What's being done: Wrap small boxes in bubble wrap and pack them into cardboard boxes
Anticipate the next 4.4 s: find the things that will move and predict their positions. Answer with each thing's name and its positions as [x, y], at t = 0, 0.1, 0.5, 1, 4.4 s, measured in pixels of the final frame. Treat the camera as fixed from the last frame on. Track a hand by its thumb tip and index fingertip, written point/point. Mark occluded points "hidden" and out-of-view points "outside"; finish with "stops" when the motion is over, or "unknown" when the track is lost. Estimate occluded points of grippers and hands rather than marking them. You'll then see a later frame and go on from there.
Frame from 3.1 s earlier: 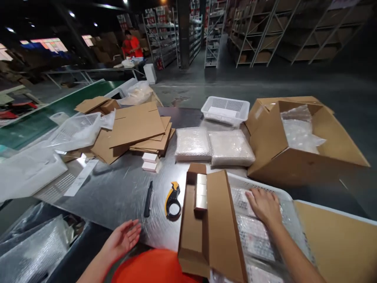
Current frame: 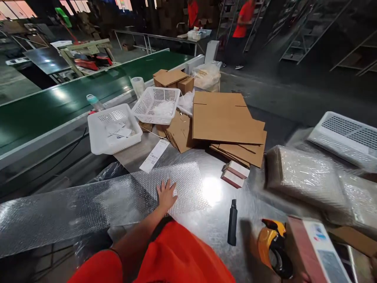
slim pink and white box: hidden [266, 224] [199, 183] [192, 188] [191, 186]
long bubble wrap strip: [109, 204] [108, 205] [110, 202] [112, 200] [92, 206]
left hand: [174, 194]/[177, 183] [178, 197]/[179, 184] [178, 193]/[184, 184] [177, 197]/[182, 185] [186, 182]/[188, 187]

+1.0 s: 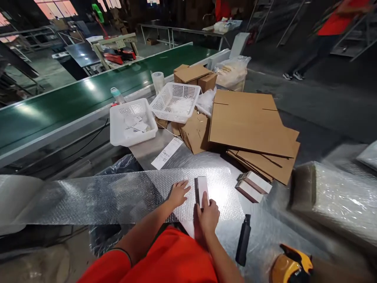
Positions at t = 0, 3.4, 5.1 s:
slim pink and white box: [201, 193] [201, 191] [214, 190]
left hand: [185, 198]/[191, 188] [196, 186]/[197, 191] [206, 194]/[210, 195]
right hand: [201, 203]/[204, 193] [202, 190]/[201, 195] [210, 191]/[219, 193]

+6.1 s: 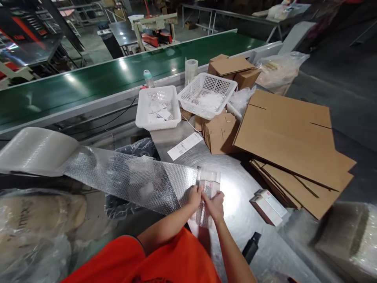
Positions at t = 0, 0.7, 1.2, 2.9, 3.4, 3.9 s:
slim pink and white box: [208, 195] [219, 201] [208, 194] [220, 199] stops
long bubble wrap strip: [133, 179] [144, 181] [140, 180] [132, 181] [132, 175] [127, 179]
black utility knife: [250, 250] [250, 250] [250, 250] [227, 215] [197, 179] [219, 272]
left hand: [201, 186]/[203, 191] [211, 199]/[212, 196] [196, 192]/[199, 193] [187, 196]/[194, 172] [183, 192]/[192, 170] [187, 196]/[190, 170]
right hand: [203, 190]/[216, 192] [226, 201]/[226, 200] [201, 198]/[211, 190] [225, 220]/[224, 212] [198, 182]/[196, 183] outside/[214, 277]

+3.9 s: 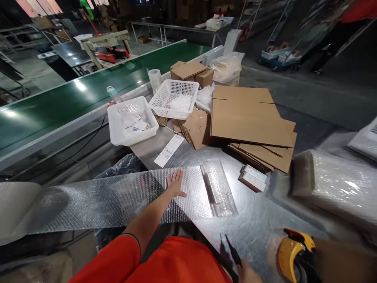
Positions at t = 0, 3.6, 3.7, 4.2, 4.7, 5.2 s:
slim pink and white box: [214, 187] [197, 186] [199, 185] [194, 185] stops
long bubble wrap strip: [118, 201] [99, 206] stops
black utility knife: [234, 254] [250, 241] stops
yellow tape dispenser: [296, 256] hidden hidden [195, 196] [197, 200] [193, 203]
left hand: [186, 196]/[182, 171] [188, 194]/[197, 184] [189, 193]/[196, 186] [191, 189]/[194, 189] [188, 192]/[191, 178] [188, 192]/[191, 180]

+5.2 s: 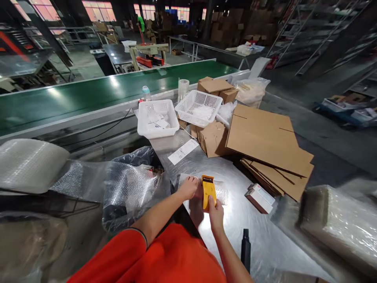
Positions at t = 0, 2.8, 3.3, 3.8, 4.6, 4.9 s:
slim pink and white box: [201, 189] [207, 189] [208, 191] [213, 193] stops
yellow tape dispenser: [209, 193] hidden [219, 185] [224, 212] [220, 212] [221, 213]
left hand: [194, 193]/[199, 184] [205, 198]/[206, 180] [207, 199]/[209, 183] [203, 199]/[208, 182] [204, 201]/[210, 180] [205, 200]/[215, 181]

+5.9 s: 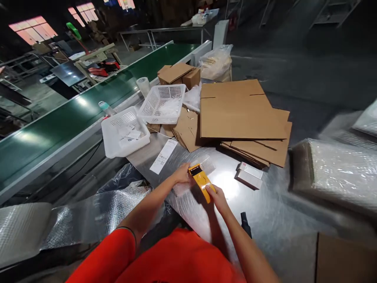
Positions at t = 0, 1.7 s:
yellow tape dispenser: [201, 182] [213, 199]
right hand: [205, 184]/[205, 190] [217, 193]/[218, 205]

